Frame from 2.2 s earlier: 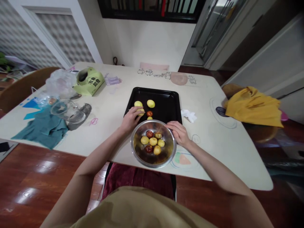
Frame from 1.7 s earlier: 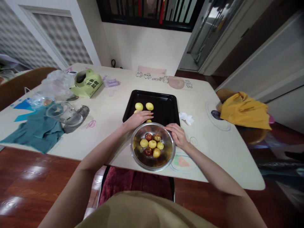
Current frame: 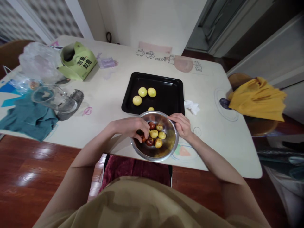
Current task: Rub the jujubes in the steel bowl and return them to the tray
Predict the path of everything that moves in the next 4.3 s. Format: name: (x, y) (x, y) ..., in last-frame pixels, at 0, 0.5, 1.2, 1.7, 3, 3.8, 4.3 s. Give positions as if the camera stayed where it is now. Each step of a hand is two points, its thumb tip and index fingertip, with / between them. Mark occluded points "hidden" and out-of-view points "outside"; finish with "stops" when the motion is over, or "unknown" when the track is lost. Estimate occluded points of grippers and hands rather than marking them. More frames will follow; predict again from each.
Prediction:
yellow speckled jujube: (151, 110) (151, 110) (148, 109) (142, 103) (146, 124) stops
left hand: (148, 142)/(148, 145) (148, 107)/(154, 107) (150, 112)/(153, 112) (148, 107)/(149, 102) (148, 125)/(150, 126) (148, 112)/(152, 111) (138, 106)/(143, 100)

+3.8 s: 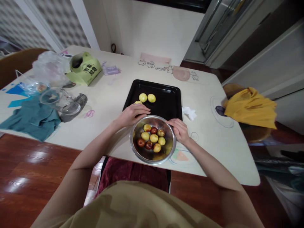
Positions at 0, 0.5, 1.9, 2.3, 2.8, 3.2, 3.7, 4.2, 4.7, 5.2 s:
large pale yellow fruit: (138, 103) (138, 105) (136, 104) (149, 125) (150, 133) stops
large yellow fruit: (152, 98) (152, 98) (152, 98) (152, 98) (152, 98) (152, 98) (152, 98) (151, 97) (171, 115) (162, 134)
left hand: (147, 116)/(151, 115) (138, 110)/(143, 105) (139, 108)/(137, 101) (149, 131)/(152, 121) (150, 142)/(157, 132) (150, 140)/(158, 133) (154, 130)/(159, 126) (154, 127)/(157, 126) (152, 126)/(155, 126) (149, 117)/(152, 117)
right hand: (174, 128)/(165, 123) (174, 130)/(165, 124) (168, 152)/(154, 137) (170, 149)/(156, 135) (174, 138)/(161, 130) (174, 138)/(161, 130) (166, 114)/(162, 109) (150, 102)/(149, 94) (165, 120)/(170, 108) (157, 136)/(162, 127)

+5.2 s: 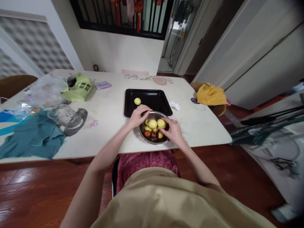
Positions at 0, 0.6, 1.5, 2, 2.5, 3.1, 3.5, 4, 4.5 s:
large yellow-green fruit: (137, 101) (138, 101) (137, 102) (137, 103) (142, 111) (152, 126) (153, 131) (152, 134) (154, 132)
left hand: (150, 111)/(152, 112) (138, 107)/(139, 96) (137, 107)/(138, 100) (142, 104)/(136, 101) unknown
right hand: (159, 126)/(160, 119) (173, 123)/(167, 121) (174, 123)/(166, 122) stops

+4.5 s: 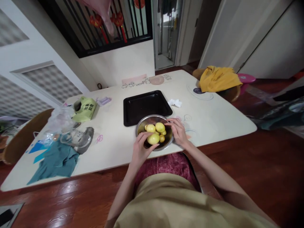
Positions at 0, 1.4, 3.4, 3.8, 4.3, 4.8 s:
steel bowl: (154, 133) (154, 133) (142, 107) (139, 107) (140, 105) (146, 102)
large pale yellow fruit: (151, 129) (151, 129) (134, 107) (131, 110) (130, 110) (129, 114)
large yellow fruit: (160, 127) (160, 127) (146, 105) hidden hidden hidden
large yellow-green fruit: (153, 138) (154, 137) (142, 114) (140, 114) (141, 114) hidden
golden yellow jujube: (161, 138) (161, 138) (150, 111) hidden hidden hidden
left hand: (158, 143)/(153, 135) (134, 134)/(137, 129) (147, 115)/(139, 103) (145, 116)/(135, 104) stops
right hand: (172, 125)/(164, 126) (172, 126)/(164, 126) (151, 102)/(150, 104) (146, 99)/(147, 102) (146, 96)/(146, 96) (151, 93)/(148, 88)

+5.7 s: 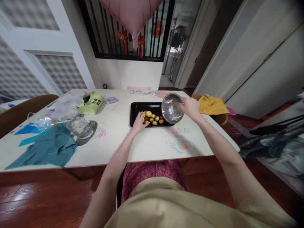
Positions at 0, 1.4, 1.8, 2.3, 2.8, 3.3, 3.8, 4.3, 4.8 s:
steel bowl: (173, 109) (154, 141) stops
brown mottled jujube: hidden hidden hidden (162, 121) (161, 121) (162, 127) (159, 137) stops
left hand: (149, 122)/(146, 111) (151, 128)/(154, 128) (151, 129)/(153, 128) (151, 129)/(153, 128) (150, 129)/(153, 128) (150, 129)/(153, 128) (150, 130)/(154, 128) (152, 132)/(156, 131) (153, 131)/(156, 130)
right hand: (182, 104)/(181, 101) (160, 121)/(162, 122) (162, 121)/(162, 121) (156, 123)/(158, 122) (156, 123)/(158, 122) (162, 129)/(158, 125) (159, 140)/(157, 139) (163, 141)/(159, 139) (159, 142)/(157, 139)

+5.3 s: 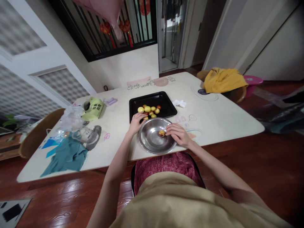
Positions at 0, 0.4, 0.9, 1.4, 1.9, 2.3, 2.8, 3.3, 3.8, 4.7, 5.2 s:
yellow jujube: hidden hidden hidden hidden (140, 119) (144, 120) (155, 131) (155, 130) (155, 126) (153, 123) (153, 123)
left hand: (147, 119)/(148, 116) (147, 120)/(149, 120) (145, 120)/(144, 119) (145, 120)/(144, 120) (142, 120)/(143, 118) (148, 123)/(147, 118) (156, 134)/(159, 130) (156, 132)/(158, 129) (157, 127)/(159, 125) (147, 124)/(152, 125) (146, 124)/(151, 125)
right hand: (171, 134)/(166, 136) (171, 134)/(167, 138) (172, 133)/(168, 139) (172, 133)/(168, 139) (172, 133)/(168, 139) (172, 133)/(168, 139) (172, 133)/(168, 139) (172, 132)/(168, 138) (159, 110)/(157, 110) (157, 115)/(154, 112) (159, 113)/(154, 108)

